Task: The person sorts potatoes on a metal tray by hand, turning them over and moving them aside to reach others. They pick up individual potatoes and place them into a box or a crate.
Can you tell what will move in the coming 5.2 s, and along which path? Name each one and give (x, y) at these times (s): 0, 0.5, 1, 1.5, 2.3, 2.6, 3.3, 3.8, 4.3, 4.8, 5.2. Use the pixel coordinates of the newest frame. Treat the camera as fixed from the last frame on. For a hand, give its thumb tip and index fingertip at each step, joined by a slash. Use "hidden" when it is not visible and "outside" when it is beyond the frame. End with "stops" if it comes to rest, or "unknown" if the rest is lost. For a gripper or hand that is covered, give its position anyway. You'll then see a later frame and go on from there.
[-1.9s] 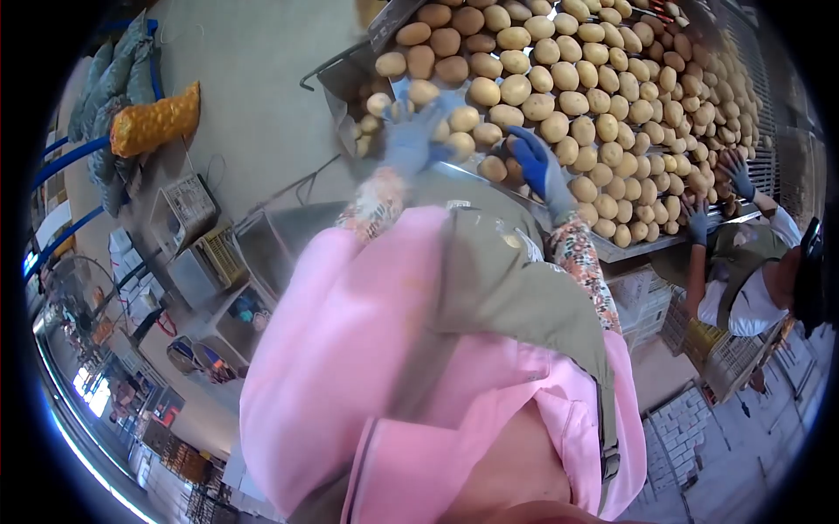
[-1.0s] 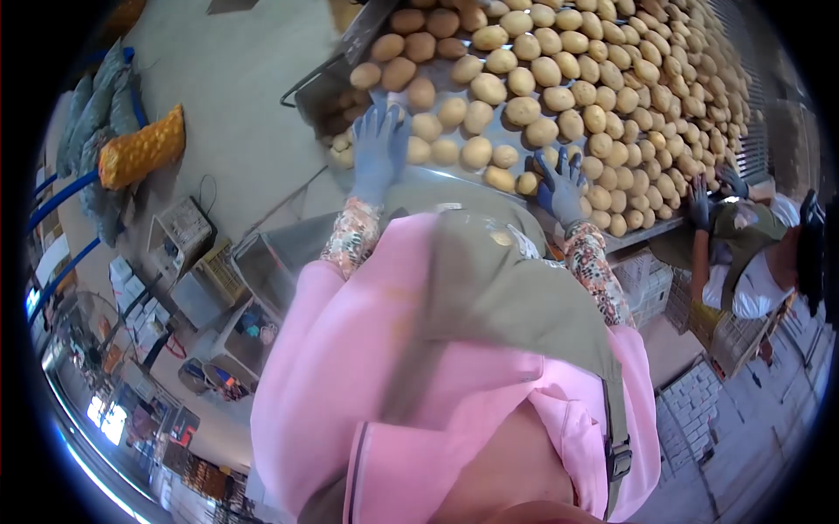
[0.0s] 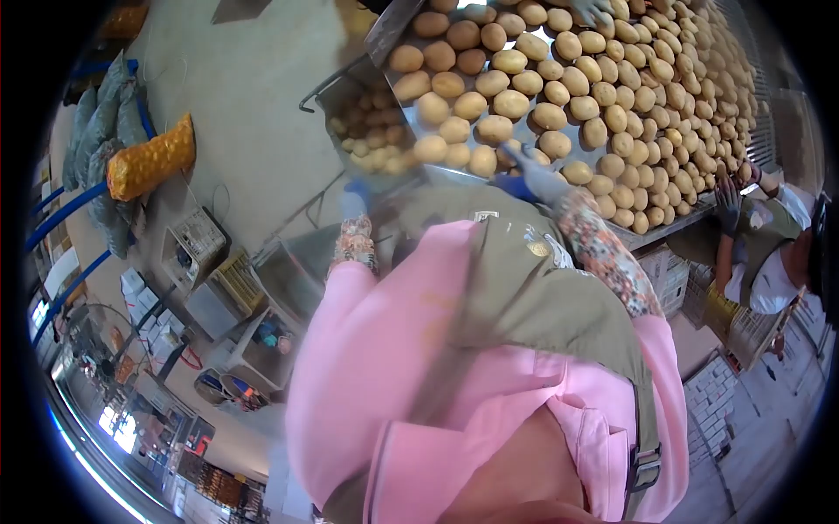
brown oval potato: hidden hidden hidden hidden hidden hidden hidden hidden hidden (528, 176) (490, 161)
left hand: (360, 178)/(361, 186) (363, 180)/(362, 186) (356, 155)/(334, 145) (450, 102)/(423, 72) (413, 188)/(400, 174) (381, 200)/(366, 180) (494, 80)/(475, 40) (432, 138)/(415, 104) (468, 95)/(452, 65) (391, 166)/(375, 144) (402, 172)/(387, 161)
right hand: (499, 184)/(504, 146) (420, 171)/(407, 153) (553, 189)/(566, 157) (432, 178)/(420, 151) (508, 190)/(505, 152) (443, 181)/(430, 167) (547, 196)/(549, 168) (538, 193)/(531, 178) (441, 176)/(428, 154) (549, 192)/(567, 156) (490, 154)/(510, 117)

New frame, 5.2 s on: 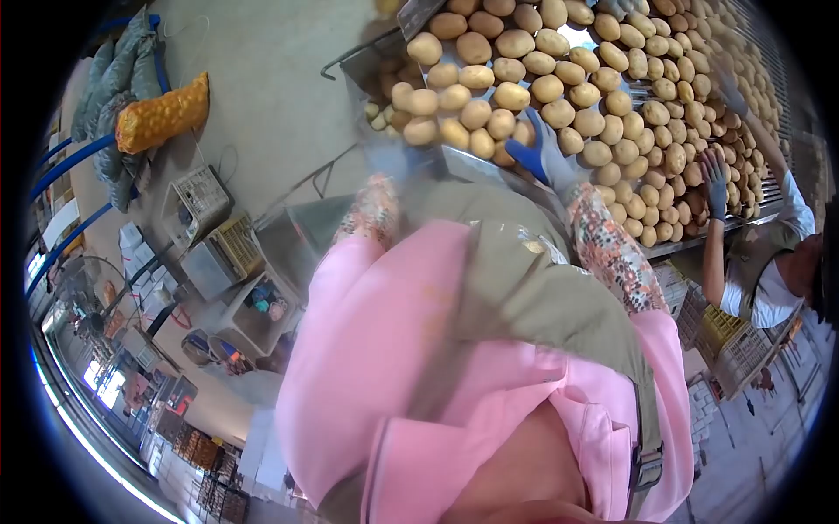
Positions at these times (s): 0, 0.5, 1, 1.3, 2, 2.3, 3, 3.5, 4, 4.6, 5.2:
brown oval potato: (506, 152) (493, 149) (482, 132) (482, 132) hidden hidden hidden hidden hidden hidden hidden
tan oval potato: hidden hidden hidden hidden hidden (565, 167) (562, 179) (517, 139) hidden hidden hidden
left hand: (415, 151)/(402, 138) (394, 166)/(381, 159) (474, 98)/(464, 65) (457, 114)/(442, 77) (487, 117)/(481, 72) (429, 131)/(410, 93) (445, 147)/(427, 113) (504, 150)/(514, 119) (383, 120)/(372, 99) (474, 83)/(464, 54) (487, 80)/(458, 52)
right hand: (507, 144)/(531, 111) (518, 135)/(517, 115) (504, 154)/(507, 143) (587, 164)/(585, 156) (525, 158)/(521, 128) (571, 193)/(569, 169) (573, 179)/(572, 164) (528, 154)/(534, 128) (580, 190)/(590, 172) (579, 193)/(587, 179) (581, 190)/(585, 180)

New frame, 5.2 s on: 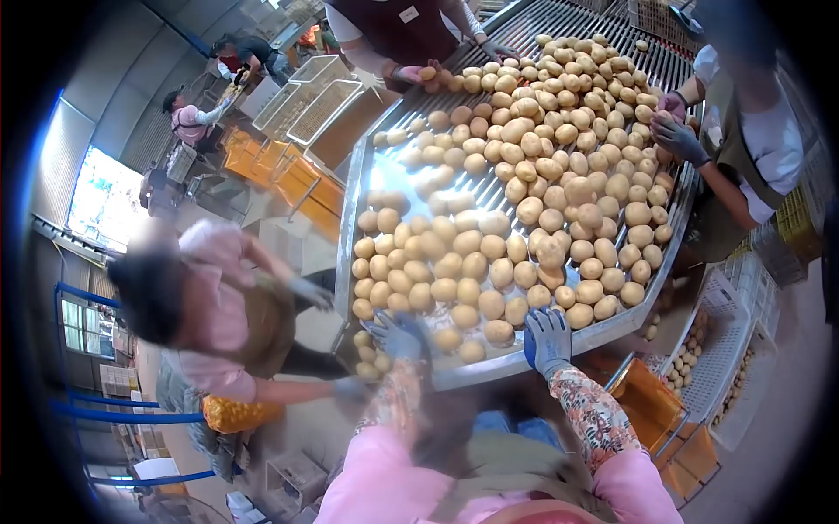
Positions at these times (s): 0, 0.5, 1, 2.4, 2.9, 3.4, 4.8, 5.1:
pale round potato: (447, 339) (447, 339) (447, 339) (447, 339) (447, 339) (447, 339) (447, 339) (426, 337)
small yellow potato: (471, 351) (471, 351) (471, 351) (471, 351) (471, 351) (471, 351) (471, 351) (439, 356)
tan round potato: hidden hidden hidden hidden (395, 303) (395, 303) (407, 352) hidden
left hand: (403, 314)/(375, 309) (405, 311)/(378, 310) (403, 312)/(373, 305) (402, 311)/(375, 307) (400, 310)/(371, 305) (394, 361)/(388, 353) (412, 358)/(395, 345) (417, 366)/(407, 351)
right hand: (529, 329)/(527, 318) (528, 332)/(527, 318) (528, 332)/(527, 318) (526, 329)/(526, 315) (527, 330)/(526, 316) (527, 330)/(526, 316) (503, 324)/(500, 319) (445, 355)/(435, 343)

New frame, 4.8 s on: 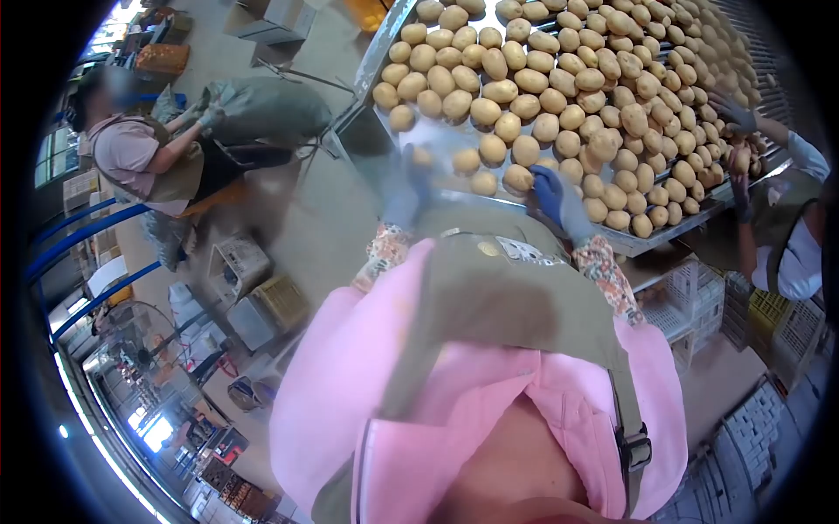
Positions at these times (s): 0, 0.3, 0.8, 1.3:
pale round potato: (465, 161) (451, 151) (443, 152) (436, 148)
small yellow potato: (484, 183) (455, 175) (466, 178) (451, 168)
left hand: (425, 166)/(411, 146) (422, 175)/(417, 155) (438, 158)/(436, 140) (410, 101)/(395, 80)
right hand: (539, 180)/(536, 173) (466, 179)/(459, 161) (470, 192)/(465, 167) (492, 171)/(486, 163)

